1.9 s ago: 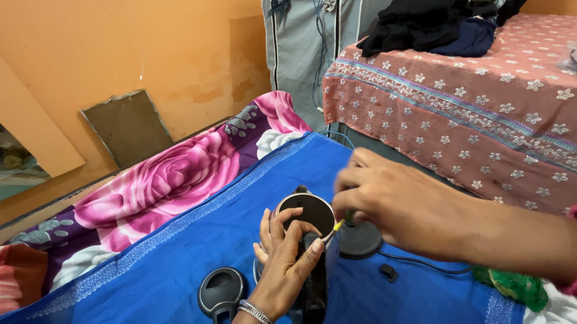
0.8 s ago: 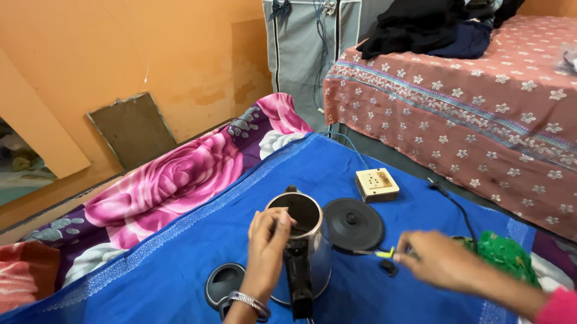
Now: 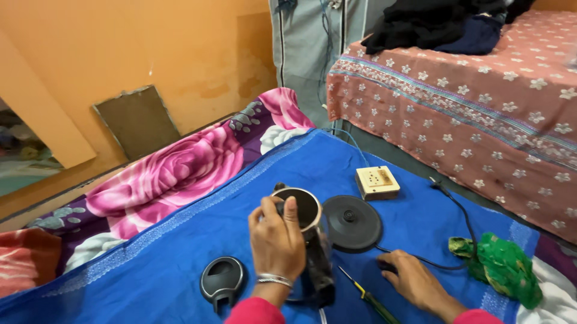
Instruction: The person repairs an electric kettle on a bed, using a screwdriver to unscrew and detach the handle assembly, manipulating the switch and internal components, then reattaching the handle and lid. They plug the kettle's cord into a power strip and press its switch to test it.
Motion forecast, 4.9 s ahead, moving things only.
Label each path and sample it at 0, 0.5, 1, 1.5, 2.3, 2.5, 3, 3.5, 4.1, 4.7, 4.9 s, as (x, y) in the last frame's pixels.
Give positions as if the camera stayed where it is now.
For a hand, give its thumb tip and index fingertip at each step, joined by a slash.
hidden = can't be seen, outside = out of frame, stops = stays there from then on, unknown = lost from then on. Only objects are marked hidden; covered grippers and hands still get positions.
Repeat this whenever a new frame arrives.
small black plastic switch piece: (386, 265) (330, 223) (283, 248) (281, 243) (285, 237) (285, 239) (287, 239) (304, 240) hidden hidden hidden
rounded black plastic switch cap: (280, 208) (286, 205) (286, 207) (286, 208) (286, 210) (286, 211) (285, 211) (272, 209) (305, 204) (307, 225) (306, 228)
left hand: (292, 199)/(284, 203) (297, 198)/(285, 202) (296, 200)/(286, 202) (296, 201)/(286, 205) (296, 204)/(286, 208) (297, 207)/(287, 209) (294, 206)/(284, 206) (282, 201)/(280, 200) (311, 213)/(306, 192) (306, 237)/(303, 214) (305, 240)/(303, 218)
right hand: (385, 274)/(380, 257) (353, 226)/(350, 216) (321, 250)/(317, 229) (319, 247)/(313, 229) (323, 248)/(312, 237) (320, 252)/(314, 237) (317, 255)/(305, 235) (318, 256)/(304, 223) (322, 220)/(311, 201) (320, 231)/(312, 221) (319, 233)/(312, 224)

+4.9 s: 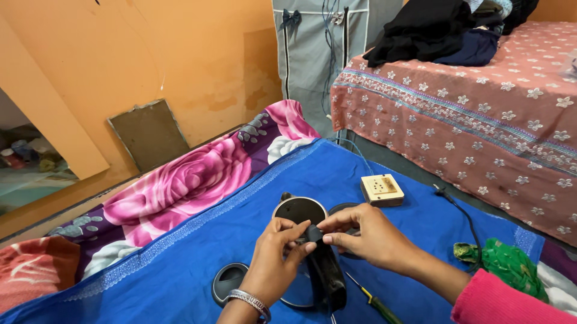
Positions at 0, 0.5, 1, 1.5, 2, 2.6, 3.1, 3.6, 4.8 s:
rounded black plastic switch cap: (314, 234) (316, 237) (316, 240) (318, 241) (318, 240) (305, 238) stops
left hand: (313, 246)/(310, 224) (314, 250)/(314, 229) (315, 254)/(315, 231) (309, 247)/(313, 230) (313, 248)/(309, 237) (311, 272)/(292, 237) (305, 252)/(293, 244) (306, 254)/(294, 244) (301, 242)/(300, 237)
right hand: (326, 239)/(320, 230) (327, 243)/(322, 236) (328, 247)/(325, 238) (327, 247)/(314, 232) (332, 243)/(319, 232) (339, 239)/(317, 222) (318, 249)/(306, 239) (319, 259)/(309, 239) (314, 248)/(301, 228)

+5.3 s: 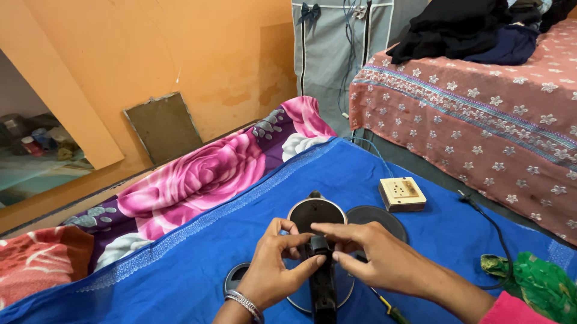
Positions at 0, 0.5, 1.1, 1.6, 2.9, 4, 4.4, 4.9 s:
steel electric kettle with black handle: (318, 258) (318, 258) (318, 258) (319, 260) (332, 259) (327, 260) stops
rounded black plastic switch cap: (318, 244) (339, 215) (346, 240) hidden (349, 227) (321, 229) (314, 232) (321, 234)
left hand: (322, 261)/(316, 241) (321, 263)/(311, 244) (316, 277)/(315, 245) (344, 301)/(318, 246) (319, 266)/(324, 241) (311, 243)/(313, 229) (314, 248)/(314, 225) (307, 238)/(315, 218)
right hand: (334, 258)/(311, 227) (343, 224)/(331, 211) (327, 257)/(322, 236) (331, 257)/(327, 238) (357, 222)/(343, 220) (336, 227)/(325, 224) (335, 227)/(319, 208) (331, 240)/(321, 226)

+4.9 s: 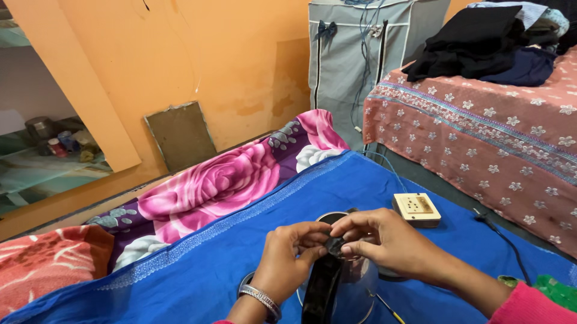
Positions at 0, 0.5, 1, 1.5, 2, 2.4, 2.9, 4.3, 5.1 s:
left hand: (321, 249)/(330, 229) (324, 252)/(319, 230) (306, 263)/(323, 236) (324, 258)/(325, 237) (326, 253)/(324, 237) (327, 253)/(324, 236) (329, 252)/(326, 237) (332, 252)/(327, 239) (348, 273)/(336, 231)
right hand: (345, 251)/(334, 237) (344, 250)/(326, 240) (343, 252)/(325, 247) (347, 253)/(320, 250) (344, 253)/(324, 252) (341, 252)/(322, 249) (345, 253)/(323, 251) (345, 257)/(329, 253) (352, 235)/(332, 238)

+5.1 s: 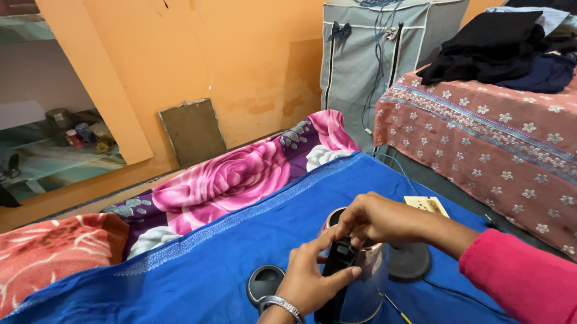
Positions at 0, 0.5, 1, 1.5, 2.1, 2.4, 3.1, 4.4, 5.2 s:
steel electric kettle with black handle: (352, 267) (359, 261) (361, 257) (362, 255) (355, 264) (352, 267) stops
green and yellow screwdriver: (403, 316) (403, 316) (403, 316) (403, 316) (403, 316) (403, 316) (403, 316) (403, 316) (430, 223)
rounded black plastic switch cap: (345, 244) (356, 237) (359, 235) (360, 234) (346, 249) (343, 249) (340, 250) stops
left hand: (356, 271)/(346, 230) (370, 259)/(353, 220) (373, 262)/(361, 221) (377, 262)/(362, 225) (356, 276)/(322, 222) (342, 245)/(322, 223) (333, 247)/(312, 249) (331, 243)/(319, 257) (336, 242)/(322, 259)
right hand: (361, 235)/(341, 237) (366, 239)/(348, 232) (368, 234)/(351, 231) (369, 233)/(353, 231) (357, 250)/(341, 244) (351, 254)/(340, 241) (347, 250)/(332, 239) (386, 248)/(394, 259) (464, 214)/(436, 202)

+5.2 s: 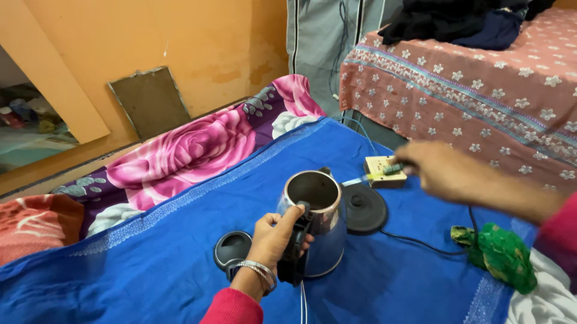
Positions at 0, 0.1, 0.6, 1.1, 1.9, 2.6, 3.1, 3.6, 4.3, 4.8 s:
green and yellow screwdriver: (374, 175) (368, 162) (333, 188) (329, 188) (322, 190) (317, 193) (319, 197) (316, 196) stops
left hand: (300, 205)/(288, 222) (299, 204)/(288, 221) (302, 206)/(289, 221) (303, 206)/(289, 224) (304, 207)/(289, 223) (307, 204)/(292, 221) (309, 209)/(293, 225) stops
right hand: (417, 170)/(392, 161) (404, 158)/(379, 146) (373, 179)/(340, 174) (369, 181)/(337, 173) (328, 212)/(320, 188) (324, 200)/(317, 169) (327, 191)/(345, 176) (337, 202)/(336, 191) (334, 199)/(325, 188) (320, 190)/(337, 179)

